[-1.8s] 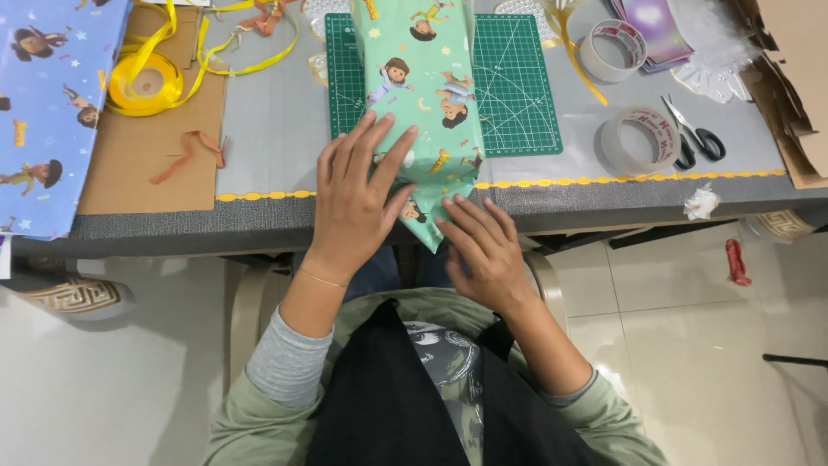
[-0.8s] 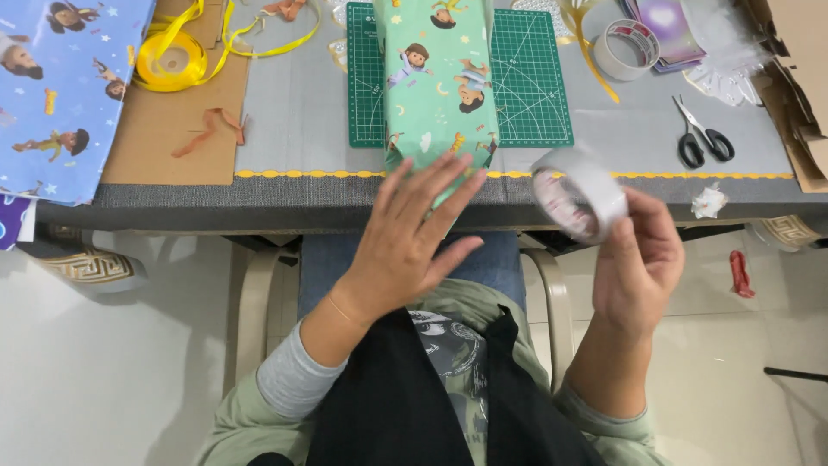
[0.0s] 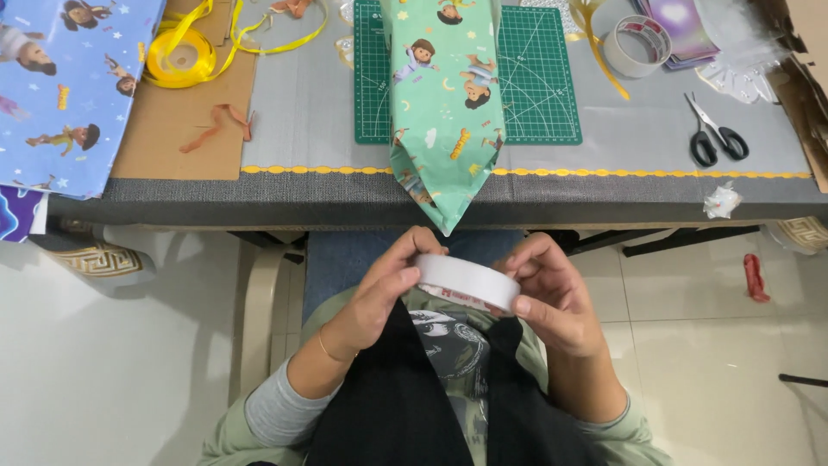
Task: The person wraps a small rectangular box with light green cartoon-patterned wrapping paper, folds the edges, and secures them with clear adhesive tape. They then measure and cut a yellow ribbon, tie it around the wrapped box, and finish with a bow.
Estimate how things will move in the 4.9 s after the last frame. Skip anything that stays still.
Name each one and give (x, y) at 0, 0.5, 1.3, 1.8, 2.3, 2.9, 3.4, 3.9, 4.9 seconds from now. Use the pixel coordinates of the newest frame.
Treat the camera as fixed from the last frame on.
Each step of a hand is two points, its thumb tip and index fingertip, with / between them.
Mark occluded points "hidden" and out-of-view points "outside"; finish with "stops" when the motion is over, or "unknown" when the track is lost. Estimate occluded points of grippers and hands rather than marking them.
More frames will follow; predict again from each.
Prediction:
roll of clear tape: (464, 283) (468, 284) (462, 244) (456, 246) (467, 234) (454, 215) (442, 215) stops
left hand: (415, 269)/(440, 263) (426, 270)/(441, 279) (446, 251)/(462, 248) (459, 260)/(459, 261) (438, 241)/(457, 239) (468, 277)/(457, 256) (472, 274)/(458, 258) stops
right hand: (516, 306)/(510, 266) (512, 303)/(511, 262) (503, 250)/(504, 217) (490, 252)/(486, 224) (514, 236)/(513, 217) (502, 260)/(498, 247) (496, 256)/(496, 249) (484, 249)/(492, 245) (488, 250)/(493, 243)

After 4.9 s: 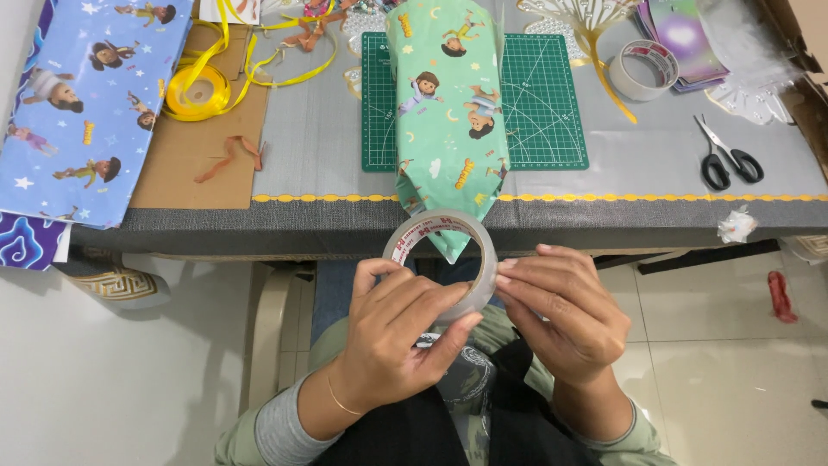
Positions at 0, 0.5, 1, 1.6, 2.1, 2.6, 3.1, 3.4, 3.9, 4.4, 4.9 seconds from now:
right hand: (493, 290)/(498, 284) (492, 290)/(490, 281) (491, 281)/(497, 286) (488, 286)/(491, 286) (493, 287)/(496, 286) (492, 303)/(504, 292) (483, 286)/(490, 282) (495, 279)/(484, 284) (494, 285)/(497, 298) (495, 289)/(510, 290) (479, 319)/(499, 280)

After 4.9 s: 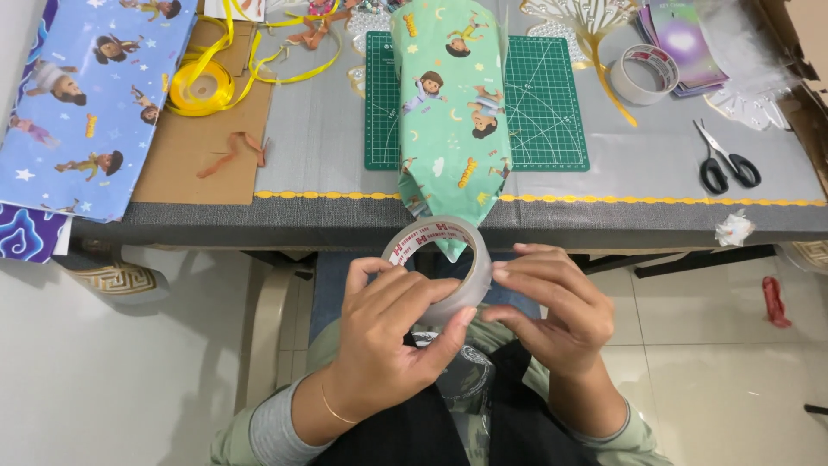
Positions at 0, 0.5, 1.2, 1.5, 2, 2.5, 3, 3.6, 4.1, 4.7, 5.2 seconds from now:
roll of clear tape: (436, 271) (437, 275) (559, 224) (645, 190) (644, 185) (620, 176) (618, 179) (619, 183) (616, 183) (621, 169) (628, 170)
black-handled scissors: (721, 158) (721, 158) (721, 158) (721, 158) (721, 158) (719, 159) (723, 163) (693, 176) (700, 170) (676, 168) (678, 170)
left hand: (470, 309)/(456, 300) (473, 311)/(460, 304) (575, 269)/(563, 225) (667, 195)/(654, 153) (645, 142)/(641, 146) (640, 134)/(633, 136) (632, 134)/(632, 140) (636, 138)/(634, 145) (639, 136)/(635, 142) (652, 117)/(646, 118) (616, 106)/(615, 102)
right hand: (480, 317)/(501, 279) (494, 289)/(494, 291) (613, 229)/(608, 231) (670, 161)/(672, 161) (672, 148)/(671, 146) (726, 174)/(744, 158) (731, 183)/(728, 155) (711, 201)/(697, 160) (714, 192)/(703, 156) (677, 192)/(694, 167) (612, 184)/(635, 146)

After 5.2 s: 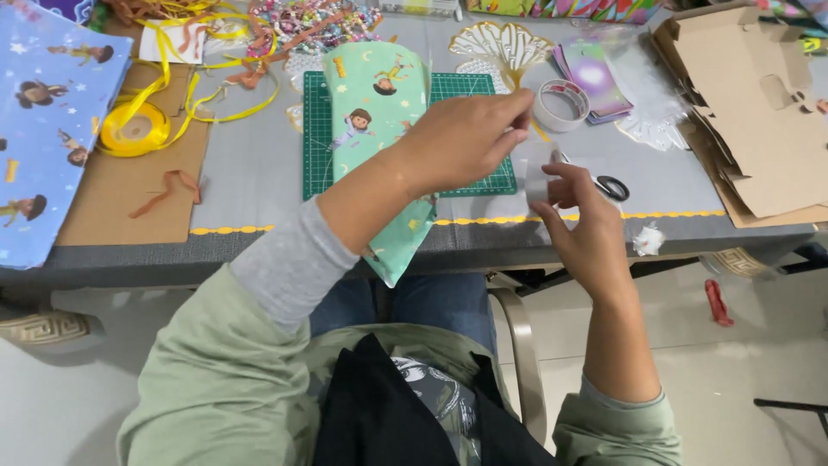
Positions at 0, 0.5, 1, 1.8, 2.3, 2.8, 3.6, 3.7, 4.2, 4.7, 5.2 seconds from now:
left hand: (519, 136)/(518, 133) (364, 228)/(364, 232) (361, 222)/(362, 223) (360, 222)/(357, 221) (369, 202)/(369, 201) (378, 195)/(374, 186) (379, 183)/(373, 174) (378, 184)/(373, 175) (346, 229)/(349, 224) (353, 252)/(351, 245) (337, 236)/(339, 238)
right hand: (534, 204)/(548, 170) (433, 236)/(411, 229) (389, 291)/(385, 228) (399, 218)/(409, 221) (392, 221)/(403, 213) (397, 210)/(400, 210) (397, 195)/(398, 197) (398, 194)/(398, 197) (393, 186)/(395, 188) stops

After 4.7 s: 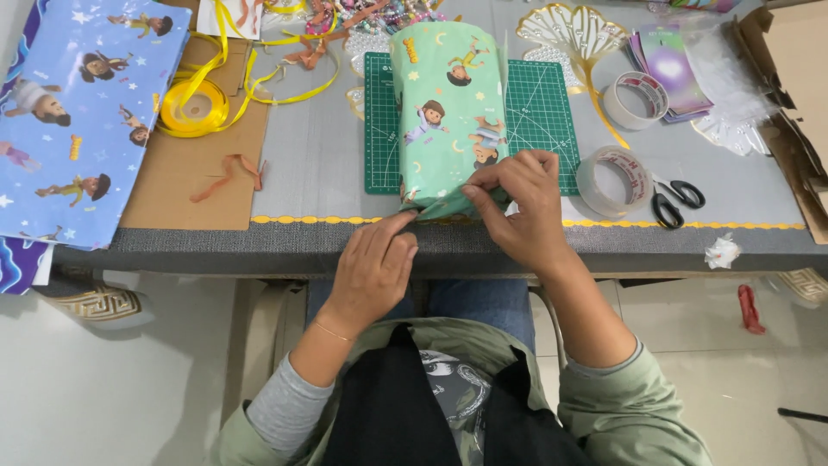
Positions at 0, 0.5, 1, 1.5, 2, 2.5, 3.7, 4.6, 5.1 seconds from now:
left hand: (415, 247)/(412, 238) (401, 230)/(400, 231) (461, 225)/(457, 225) (465, 204)/(464, 205) (477, 206)/(463, 185) (458, 202)/(459, 189) (452, 200)/(449, 189) stops
right hand: (464, 183)/(466, 186) (466, 182)/(468, 181) (469, 181)/(475, 163) (488, 188)/(477, 182) (481, 196)/(480, 191) (477, 164)/(474, 162) (469, 183)/(466, 181) (483, 179)/(465, 185) (491, 181)/(466, 192)

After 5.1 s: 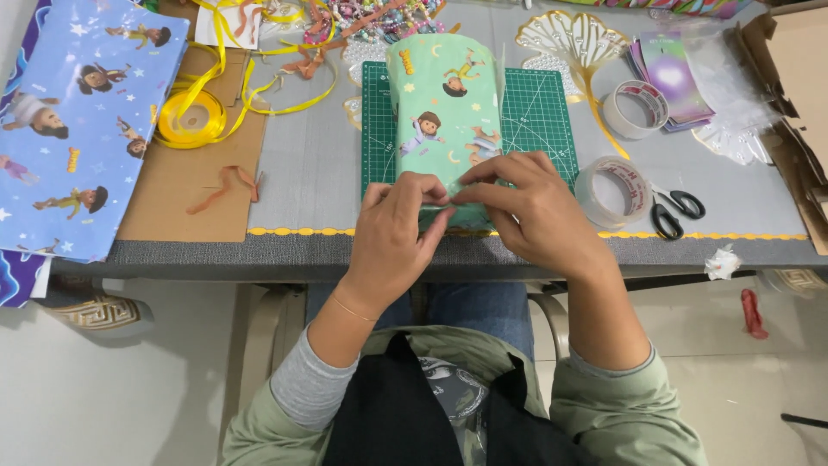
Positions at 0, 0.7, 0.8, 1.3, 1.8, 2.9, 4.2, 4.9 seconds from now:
box wrapped in green cartoon paper: (448, 132) (443, 125) (436, 121) (483, 152) (475, 167) stops
left hand: (449, 209)/(443, 199) (423, 203)/(393, 160) (419, 204)/(391, 170) (429, 219)/(388, 136) (448, 212)/(439, 149) (455, 206)/(482, 165) (438, 215)/(426, 208) (469, 231)/(457, 170)
right hand: (487, 191)/(462, 203) (483, 183)/(493, 138) (490, 189)/(499, 137) (495, 219)/(573, 152) (494, 213)/(522, 175) (536, 143)/(498, 141) (531, 142)/(521, 147) (511, 182)/(485, 156)

